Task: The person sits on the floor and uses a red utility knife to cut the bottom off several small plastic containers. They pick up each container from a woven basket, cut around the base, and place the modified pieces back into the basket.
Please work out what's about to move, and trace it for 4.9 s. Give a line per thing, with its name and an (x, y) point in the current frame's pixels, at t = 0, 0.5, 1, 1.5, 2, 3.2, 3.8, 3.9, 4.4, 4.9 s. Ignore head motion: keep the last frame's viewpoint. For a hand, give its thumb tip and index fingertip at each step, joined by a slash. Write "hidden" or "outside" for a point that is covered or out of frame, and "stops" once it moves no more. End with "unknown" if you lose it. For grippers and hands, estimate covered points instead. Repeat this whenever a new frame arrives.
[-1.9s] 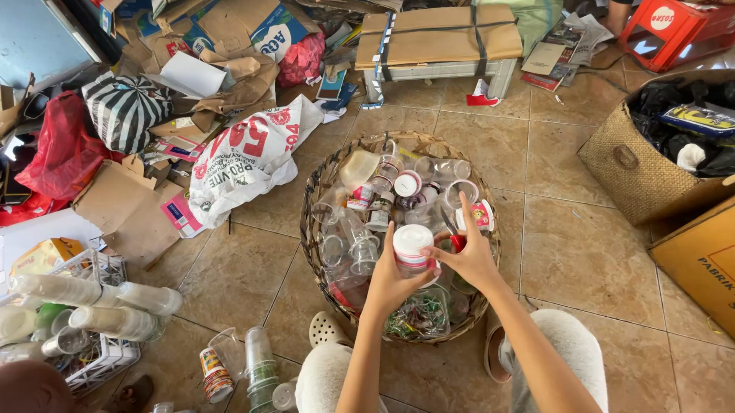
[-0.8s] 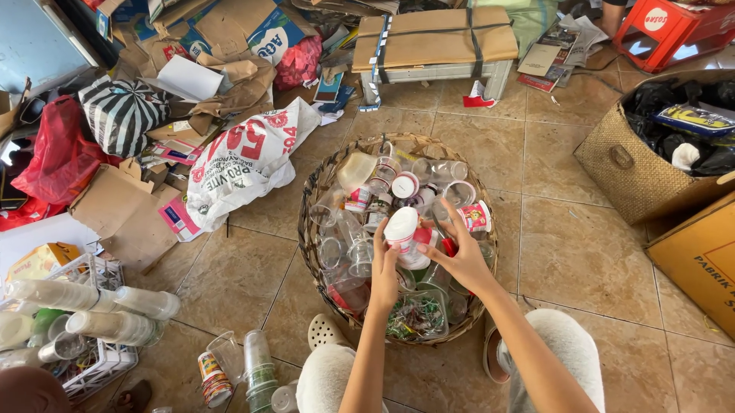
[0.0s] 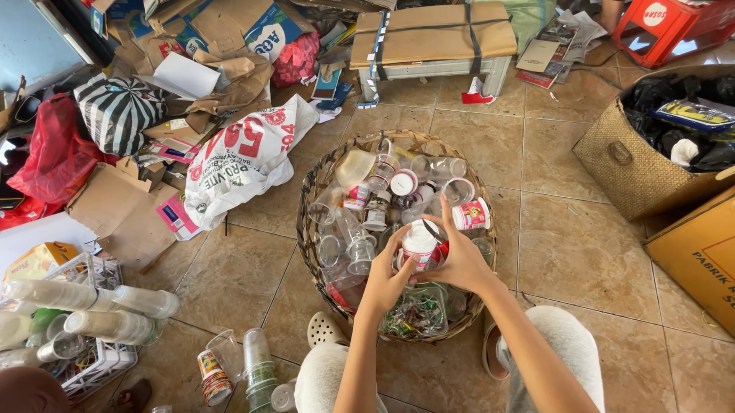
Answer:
pink and white printed plastic cup: (421, 245) (420, 251) (421, 252) (422, 254) (422, 257) (419, 248) (402, 242) (406, 245) (412, 245) (405, 240)
red utility knife: (443, 245) (447, 244) (448, 243) (450, 243) (451, 246) (459, 243) (456, 243) (458, 242) (470, 240) (436, 260)
left hand: (421, 256)/(414, 223) (395, 243)/(398, 223) (396, 242)/(399, 224) (403, 245)/(402, 226) (426, 288)/(412, 230) (424, 264)/(404, 230) (379, 231)/(406, 232) (389, 236)/(413, 237) (389, 233)/(415, 233) (382, 225)/(411, 227)
right hand: (410, 282)/(442, 194) (413, 275)/(446, 193) (407, 272)/(444, 187) (410, 274)/(443, 191) (423, 277)/(447, 188) (427, 251)/(443, 190) (422, 249)/(427, 214) (424, 245)/(428, 216) (453, 223)/(456, 202) (410, 262)/(402, 247)

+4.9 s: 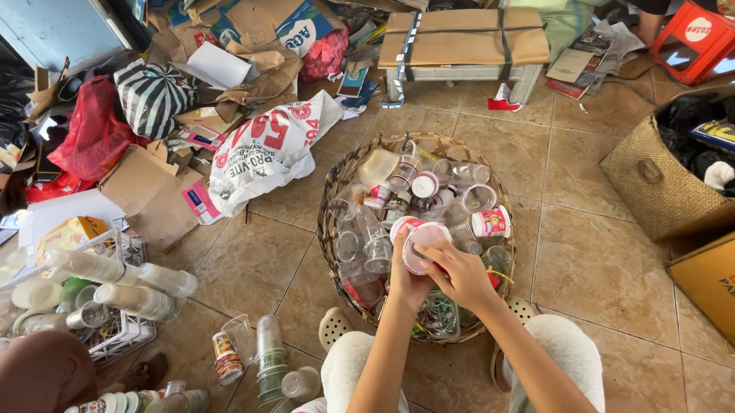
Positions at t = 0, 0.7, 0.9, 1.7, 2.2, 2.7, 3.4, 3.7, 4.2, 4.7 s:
left hand: (397, 226)/(425, 229) (407, 236)/(425, 239) (409, 236)/(426, 238) (394, 233)/(420, 232) (401, 238)/(423, 240) (411, 238)/(431, 239) (408, 240)/(432, 241) (407, 240)/(432, 242) (393, 227)/(424, 226) (398, 227)/(425, 226)
right hand: (423, 264)/(416, 248) (417, 259)/(418, 260) (420, 258)/(421, 260) (414, 256)/(418, 258) (418, 253)/(421, 256) stops

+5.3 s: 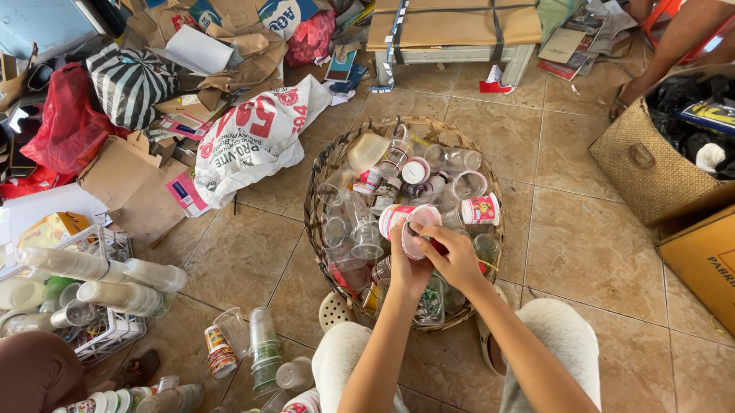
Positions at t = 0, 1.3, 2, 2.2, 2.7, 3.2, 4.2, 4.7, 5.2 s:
pink and white printed plastic cup: (409, 226) (411, 233) (408, 231) (401, 224) (383, 212) (369, 221) (393, 221) (405, 224) (386, 223)
red utility knife: (439, 245) (443, 247) (447, 231) (450, 230) (448, 236) (449, 256) (435, 249) (435, 247) (427, 252)
left hand: (397, 218)/(423, 217) (402, 227)/(426, 224) (406, 220)/(425, 222) (392, 218)/(410, 215) (379, 213)/(385, 203) (330, 209)/(366, 202) (373, 211)/(395, 207) (390, 209)/(406, 213) (356, 212)/(384, 207)
right hand: (415, 239)/(413, 233) (417, 241)/(416, 240) (430, 222)/(426, 220) (436, 220)/(430, 220) (431, 233)/(425, 231) (424, 266)/(424, 255) (423, 244)/(415, 240) (422, 236)/(419, 230) (411, 247)/(416, 253)

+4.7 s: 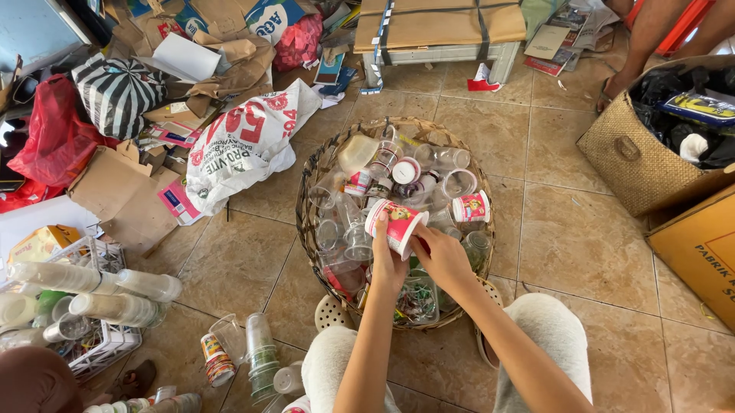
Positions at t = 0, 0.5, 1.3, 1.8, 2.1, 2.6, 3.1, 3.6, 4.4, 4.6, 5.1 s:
pink and white printed plastic cup: (395, 225) (376, 224) (366, 225) (410, 256) (426, 289) (410, 297) (413, 292) (410, 285) (415, 288) (415, 288) (420, 282)
red utility knife: (425, 247) (417, 252) (428, 254) (463, 244) (467, 246) (462, 243) (460, 242) (451, 266) (428, 254) (428, 255) (433, 245)
left hand: (380, 210)/(395, 214) (346, 214)/(374, 208) (332, 219)/(359, 208) (424, 261)/(395, 222) (447, 302)/(422, 260) (413, 301)/(406, 278) (420, 298)/(408, 272) (429, 288)/(404, 261) (391, 267)/(402, 247) (393, 267)/(402, 244) (443, 290)/(404, 244)
right hand: (411, 236)/(408, 230) (401, 247)/(406, 253) (406, 254)/(417, 258) (454, 228)/(453, 229) (456, 229)/(456, 231) (451, 231)/(449, 231) (448, 229)/(447, 234) (431, 222)/(433, 218) (437, 234)/(422, 236) (438, 234)/(420, 234) (440, 224)/(430, 221)

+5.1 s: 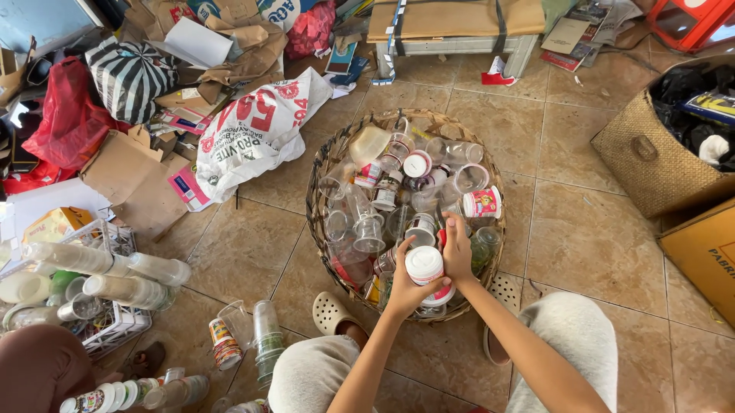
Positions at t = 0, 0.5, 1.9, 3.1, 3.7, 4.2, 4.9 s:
pink and white printed plastic cup: (428, 275) (409, 280) (374, 300) (435, 283) (428, 281) (425, 284) (419, 287)
red utility knife: (442, 239) (483, 284) (432, 364) (486, 330) (477, 328) (474, 328) (470, 326)
left hand: (451, 284)/(414, 236) (433, 284)/(390, 247) (363, 297)/(360, 291) (426, 287)/(443, 256) (432, 293)/(428, 274) (428, 298)/(425, 282) (425, 299)/(427, 281)
right hand: (451, 217)/(441, 214) (462, 246)/(465, 243) (428, 374)/(428, 365) (454, 327)/(450, 309) (442, 324)/(447, 314) (445, 330)/(447, 319) (444, 325)/(442, 312)

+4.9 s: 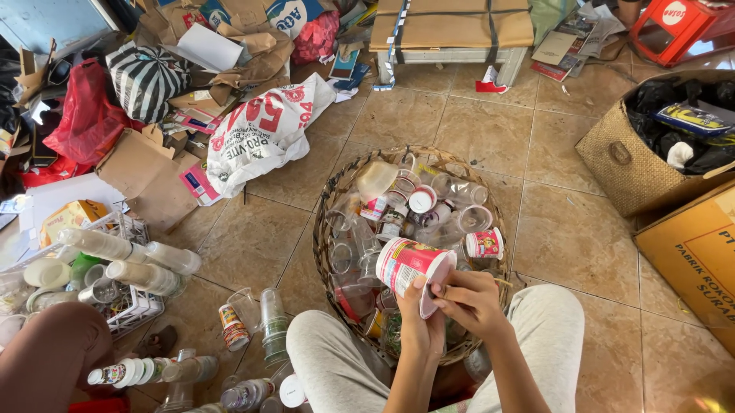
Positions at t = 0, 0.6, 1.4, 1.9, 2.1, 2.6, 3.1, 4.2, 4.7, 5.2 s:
pink and white printed plastic cup: (415, 272) (409, 271) (407, 275) (414, 271) (417, 269) (419, 276) (413, 272) (405, 275) (395, 311) (405, 329)
red utility knife: (457, 303) (454, 295) (466, 292) (456, 305) (454, 303) (464, 298) (458, 296) (462, 283) (473, 334) (481, 346)
left hand: (419, 281)/(421, 267) (417, 279)/(410, 261) (380, 282)/(414, 247) (394, 274)/(423, 247) (414, 281)/(419, 263) (425, 290)/(435, 267) (421, 285)/(424, 262) (423, 291)/(407, 263) (418, 321)/(371, 294) (423, 340)/(386, 306)
right hand: (435, 303)/(433, 292) (434, 296)/(435, 286) (447, 291)/(446, 274) (430, 306)/(431, 293) (429, 302)/(433, 293) (440, 296)/(446, 287) (434, 293)/(438, 283) (446, 275)/(443, 270) (449, 299)/(443, 295) (452, 313)/(453, 314)

